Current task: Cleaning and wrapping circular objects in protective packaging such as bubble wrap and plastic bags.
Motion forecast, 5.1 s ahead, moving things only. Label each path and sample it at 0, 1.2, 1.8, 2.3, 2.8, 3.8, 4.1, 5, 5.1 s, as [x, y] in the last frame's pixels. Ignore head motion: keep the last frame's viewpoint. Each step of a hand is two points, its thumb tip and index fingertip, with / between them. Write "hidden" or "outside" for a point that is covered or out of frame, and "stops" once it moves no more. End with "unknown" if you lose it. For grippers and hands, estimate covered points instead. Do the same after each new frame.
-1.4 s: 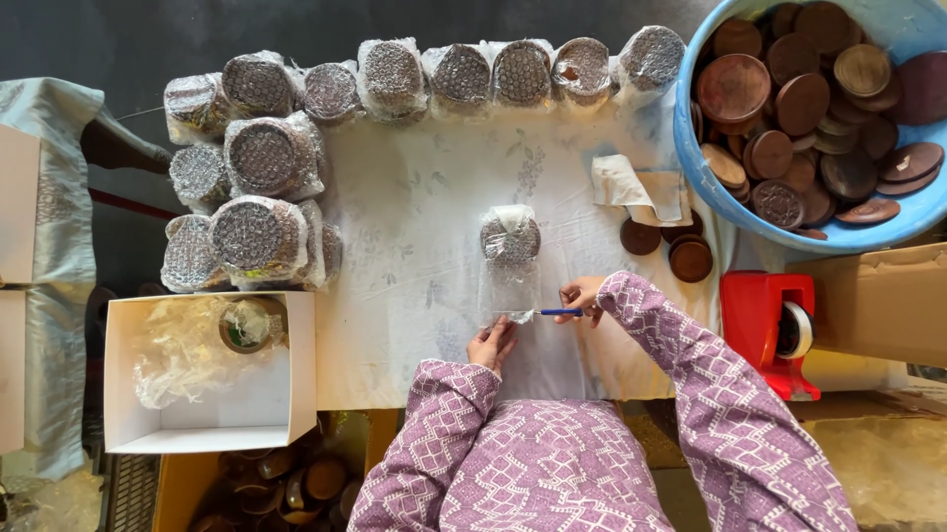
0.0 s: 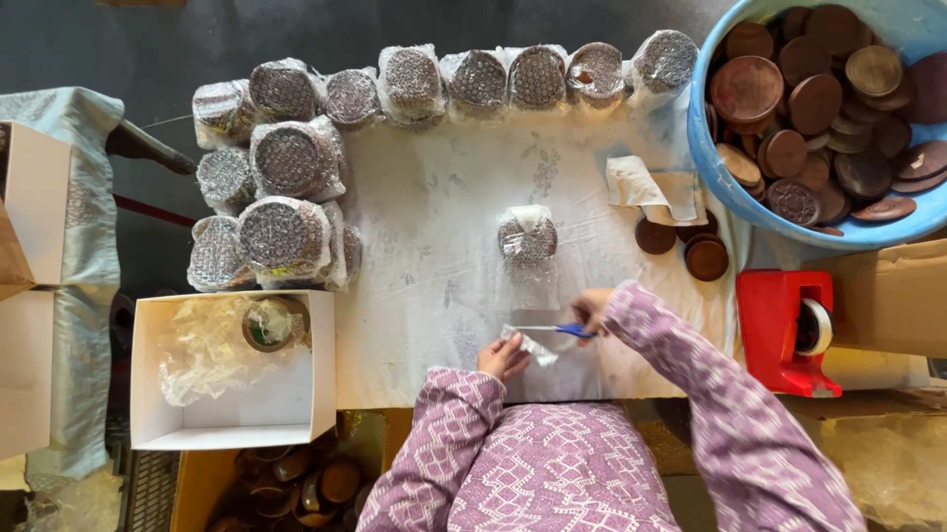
bubble-wrapped stack of wooden discs: [527, 238] [527, 238] [527, 238] [527, 238] [527, 238] [536, 247] stops
blue-handled scissors: [556, 328] [667, 308] [680, 317] stops
left hand: [517, 338]/[519, 339] [309, 330]/[291, 329] [289, 337]/[280, 328] [275, 365]/[267, 357] [526, 374]/[511, 329] [532, 334]/[531, 312] [528, 312]/[524, 297] [531, 335]/[534, 325] [511, 315]/[506, 304]
right hand: [578, 346]/[585, 330] [668, 334]/[704, 321] [680, 345]/[711, 329] [674, 328]/[684, 326] [548, 379]/[550, 356] [569, 307]/[558, 296] [567, 309]/[557, 297] [555, 316]/[552, 298] [557, 319]/[552, 299]

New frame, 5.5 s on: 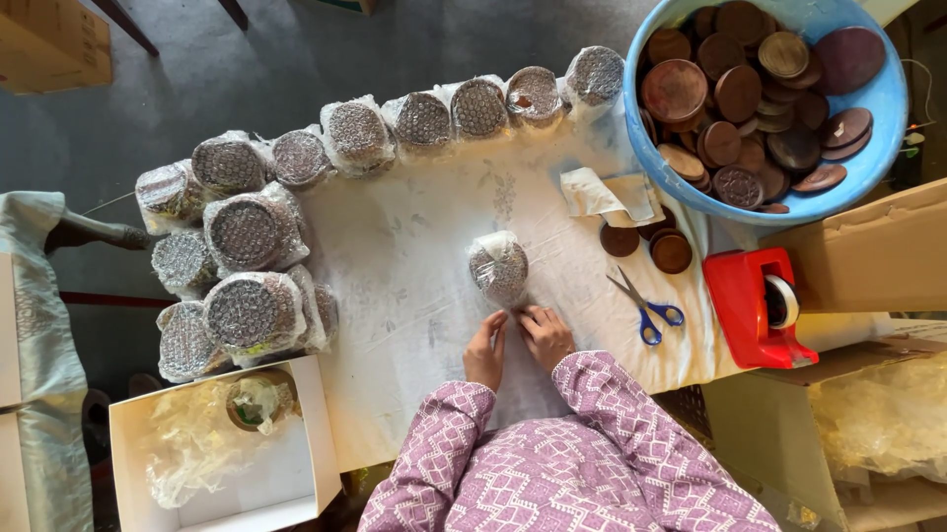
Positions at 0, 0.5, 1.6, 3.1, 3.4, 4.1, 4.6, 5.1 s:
left hand: [503, 327]/[499, 311] [507, 332]/[507, 325] [513, 336]/[499, 310] [518, 326]/[516, 296] [509, 319]/[515, 304] [501, 298]/[500, 294] [503, 307]/[481, 238] [512, 304]/[504, 249]
right hand: [525, 329]/[518, 311] [524, 328]/[515, 310] [521, 325]/[519, 316] [521, 316]/[519, 307] [521, 316]/[520, 308] [512, 298]/[513, 284] [514, 292]/[514, 277] [517, 290]/[514, 265]

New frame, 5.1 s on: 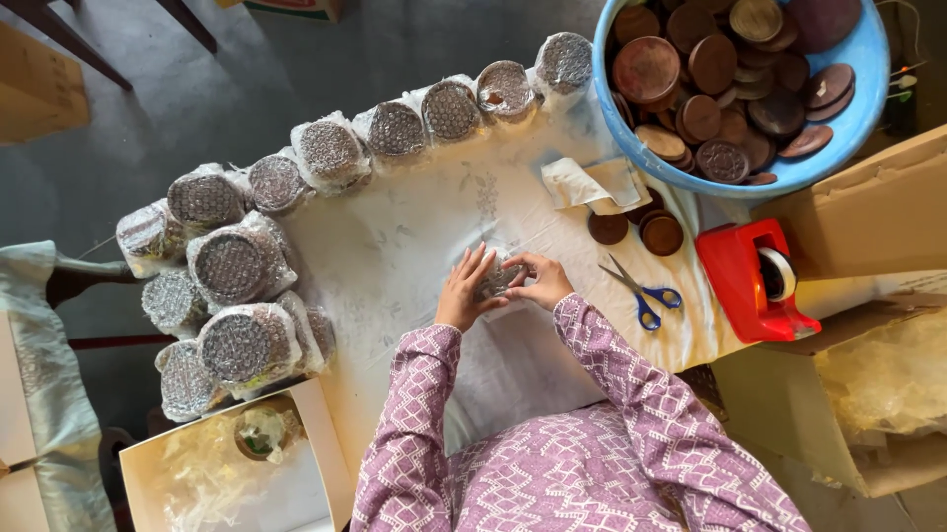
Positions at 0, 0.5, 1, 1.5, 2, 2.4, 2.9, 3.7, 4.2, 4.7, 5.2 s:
strip of clear tape: hidden hidden hidden [801, 295] [806, 325] [799, 349] [686, 365] [510, 294] [505, 292] stops
left hand: [507, 306]/[493, 251] [502, 292]/[487, 249] [507, 287]/[495, 245] [511, 292]/[498, 248] [508, 290]/[495, 249] [507, 293]/[494, 250] [503, 298]/[486, 256] [503, 297]/[490, 254] [503, 293]/[491, 253] [493, 281]/[491, 253] [504, 293]/[492, 254]
right hand: [510, 292]/[505, 267] [548, 286]/[548, 275] [809, 309]/[816, 304] [820, 297]/[812, 299] [824, 336]/[822, 319] [805, 343]/[829, 341] [682, 364]/[695, 355] [513, 298]/[515, 286] [512, 299]/[516, 286] [508, 299]/[509, 288] [503, 298]/[519, 272]

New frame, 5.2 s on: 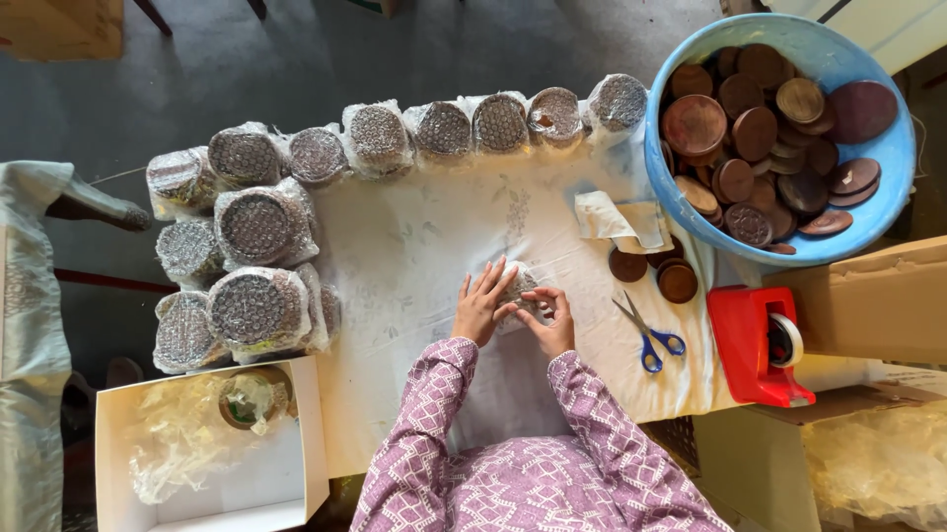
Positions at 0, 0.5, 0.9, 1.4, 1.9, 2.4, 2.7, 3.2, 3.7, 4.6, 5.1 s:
bubble-wrapped stack of wooden discs: [515, 290] [513, 293] [518, 295] [521, 297] [520, 294] [514, 295] [515, 297] [510, 312] [514, 313] [520, 327] [514, 320]
left hand: [520, 308]/[515, 267] [522, 329]/[516, 270] [525, 329]/[516, 269] [523, 328]/[518, 270] [522, 327]/[517, 269] [521, 328]/[509, 266] [524, 327]/[504, 267] [503, 306]/[490, 291] [502, 307]/[486, 282] [497, 313]/[491, 308] [504, 298]/[497, 280]
right hand: [518, 312]/[538, 290] [520, 301]/[537, 291] [539, 292]/[544, 292] [506, 336]/[516, 296] [507, 344]/[517, 302] [567, 306]/[552, 305] [547, 310]/[528, 317] [529, 328]/[543, 311] [516, 331]/[550, 313] [555, 311]/[554, 311] [527, 296]/[523, 285]

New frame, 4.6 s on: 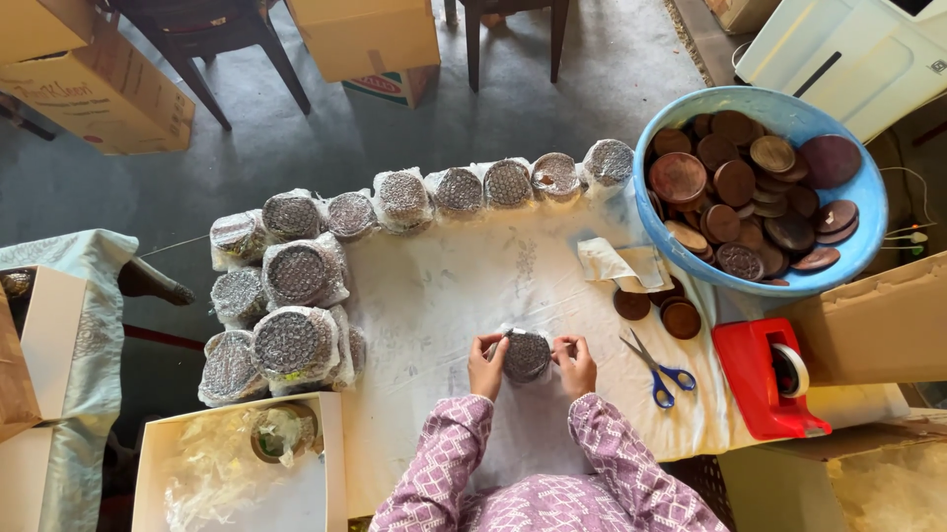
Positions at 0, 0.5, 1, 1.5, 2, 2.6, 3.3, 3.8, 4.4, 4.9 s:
bubble-wrapped stack of wooden discs: [527, 355] [521, 347] [521, 344] [521, 345] [531, 334] [530, 330] [527, 330] [526, 327] [530, 333] [528, 343]
left hand: [504, 339]/[499, 336] [510, 325]/[504, 310] [508, 323]/[499, 306] [485, 337]/[476, 326] [503, 333]/[486, 324] [528, 328]/[523, 305] [528, 324]/[516, 301] [513, 335]/[494, 323] [516, 355]/[500, 327] [504, 342]/[475, 328]
right hand: [560, 337]/[560, 339] [532, 322]/[528, 313] [531, 320]/[524, 315] [552, 342]/[563, 331] [554, 320]/[562, 311] [536, 316]/[536, 299] [532, 314]/[539, 296] [549, 332]/[557, 317] [551, 348]/[557, 318] [553, 335]/[559, 323]

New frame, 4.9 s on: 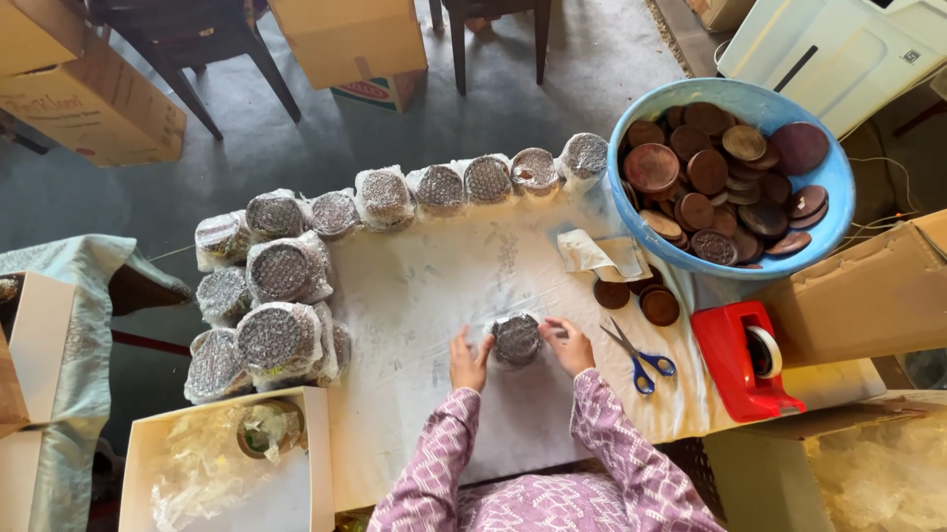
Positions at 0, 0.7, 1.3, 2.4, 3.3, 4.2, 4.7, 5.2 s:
bubble-wrapped stack of wooden discs: [516, 338] [514, 335] [518, 344] [432, 329] [345, 215] [331, 209] stops
left hand: [492, 338]/[464, 325] [512, 344]/[505, 314] [514, 344]/[471, 326] [422, 349]/[425, 351] [341, 232]/[330, 256] [333, 217]/[338, 257] [357, 216]/[330, 203] [362, 215]/[342, 200]
right hand: [540, 330]/[547, 318] [515, 328]/[517, 307] [529, 331]/[540, 309] [540, 348]/[535, 348] [548, 345]/[545, 347] stops

